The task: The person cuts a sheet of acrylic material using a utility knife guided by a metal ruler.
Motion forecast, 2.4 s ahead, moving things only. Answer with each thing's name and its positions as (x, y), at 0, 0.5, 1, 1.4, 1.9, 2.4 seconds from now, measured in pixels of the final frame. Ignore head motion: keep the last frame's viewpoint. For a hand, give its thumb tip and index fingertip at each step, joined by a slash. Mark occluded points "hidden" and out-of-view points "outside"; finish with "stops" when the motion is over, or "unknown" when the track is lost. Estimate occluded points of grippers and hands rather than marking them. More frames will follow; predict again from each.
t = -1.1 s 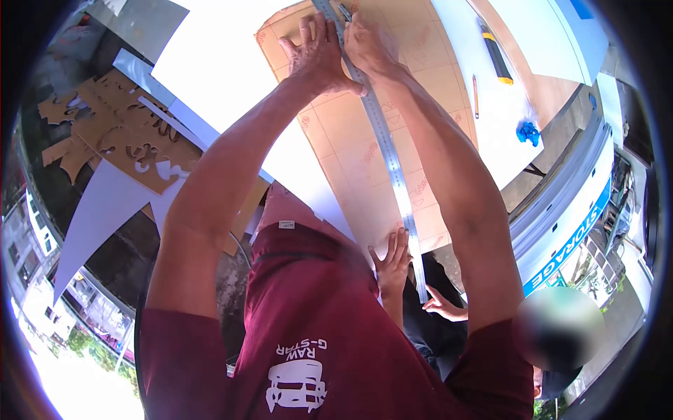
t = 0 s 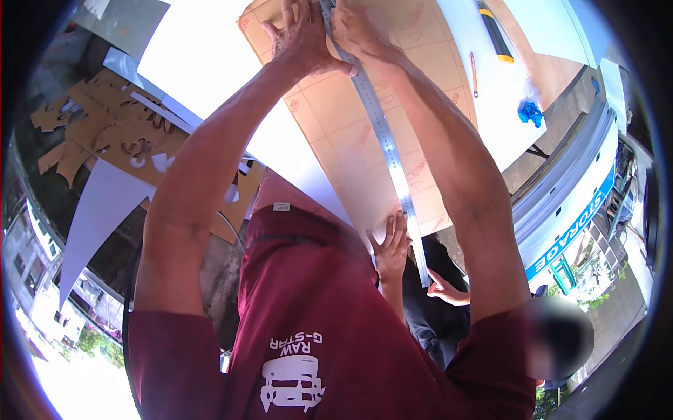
utility knife: (335, 3) outside outside (339, 19) (380, 99) (398, 159)
right hand: outside outside (321, 2)/(331, 2) (338, 38)/(349, 32) (381, 127)/(390, 121) (393, 187)/(408, 175)

